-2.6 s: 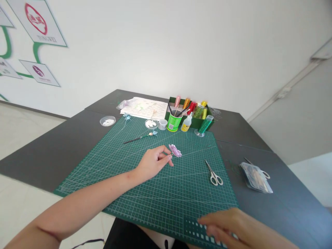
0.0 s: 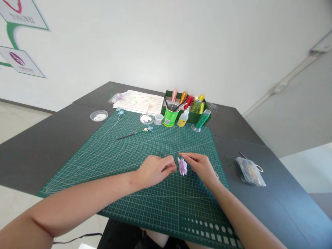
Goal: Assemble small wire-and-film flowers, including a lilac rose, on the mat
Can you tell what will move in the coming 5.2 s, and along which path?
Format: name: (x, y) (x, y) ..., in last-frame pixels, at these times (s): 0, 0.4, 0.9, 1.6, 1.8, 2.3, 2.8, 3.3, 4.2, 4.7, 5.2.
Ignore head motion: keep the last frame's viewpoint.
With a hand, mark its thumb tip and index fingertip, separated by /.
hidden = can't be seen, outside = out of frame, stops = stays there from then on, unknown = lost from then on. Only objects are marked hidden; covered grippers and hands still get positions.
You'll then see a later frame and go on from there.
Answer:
lilac rose on wire stem: (183, 167) (170, 144) (174, 149) (178, 159) (179, 162) (184, 176) (183, 173) (183, 170) (175, 152) (179, 165) (184, 183)
left hand: (174, 168)/(172, 169) (167, 150)/(164, 151) (174, 155)/(168, 155) (178, 163)/(172, 163) (178, 165)/(171, 166) (182, 177)/(175, 177) (180, 174)/(175, 175) (181, 172)/(175, 173) (172, 157)/(170, 158) (172, 167)/(170, 170) (173, 179)/(171, 183)
right hand: (182, 156)/(177, 158) (179, 161)/(174, 165) (195, 147)/(194, 143) (196, 152)/(185, 150) (196, 153)/(186, 150) (195, 160)/(179, 171) (185, 156)/(182, 167) (185, 155)/(183, 166) (177, 173)/(172, 169) (179, 180)/(170, 176) (181, 163)/(177, 162)

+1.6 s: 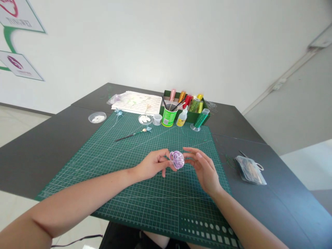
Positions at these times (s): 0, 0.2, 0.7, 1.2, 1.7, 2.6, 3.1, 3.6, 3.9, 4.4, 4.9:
lilac rose on wire stem: (177, 160) (178, 162) (183, 177) (182, 173) (182, 171) (175, 153) (178, 165) (183, 183) (186, 184) (181, 165) (168, 144)
left hand: (177, 163)/(171, 164) (177, 165)/(171, 166) (181, 177)/(175, 178) (179, 175)/(175, 175) (180, 172)/(174, 173) (171, 157)/(169, 158) (171, 167)/(170, 171) (173, 180)/(171, 184) (174, 180)/(173, 183) (174, 168)/(172, 170) (164, 148)/(162, 152)
right hand: (195, 151)/(184, 150) (195, 153)/(185, 150) (194, 160)/(178, 172) (184, 156)/(181, 167) (183, 155)/(182, 166) (176, 173)/(172, 170) (179, 181)/(170, 177) (180, 164)/(176, 162) (180, 161)/(176, 160) (177, 162)/(176, 167) (174, 173)/(171, 175)

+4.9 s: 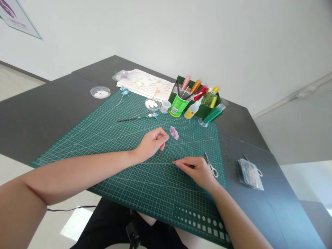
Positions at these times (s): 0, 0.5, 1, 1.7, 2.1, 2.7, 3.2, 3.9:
lilac rose on wire stem: (174, 133) (173, 133) (180, 162) (184, 175) (187, 162) (188, 167) (186, 155) (185, 149)
left hand: (169, 137)/(167, 141) (168, 137)/(166, 140) (171, 158)/(170, 161) (172, 175)/(173, 175) (178, 162)/(177, 163) (180, 166)/(180, 167) (180, 158)/(178, 159) (181, 153)/(175, 155)
right hand: (175, 164)/(171, 165) (183, 164)/(180, 172) (198, 165)/(190, 166) (184, 152)/(178, 150) (184, 152)/(178, 150) (186, 149)/(180, 154) (197, 145)/(195, 142) (177, 156)/(173, 148)

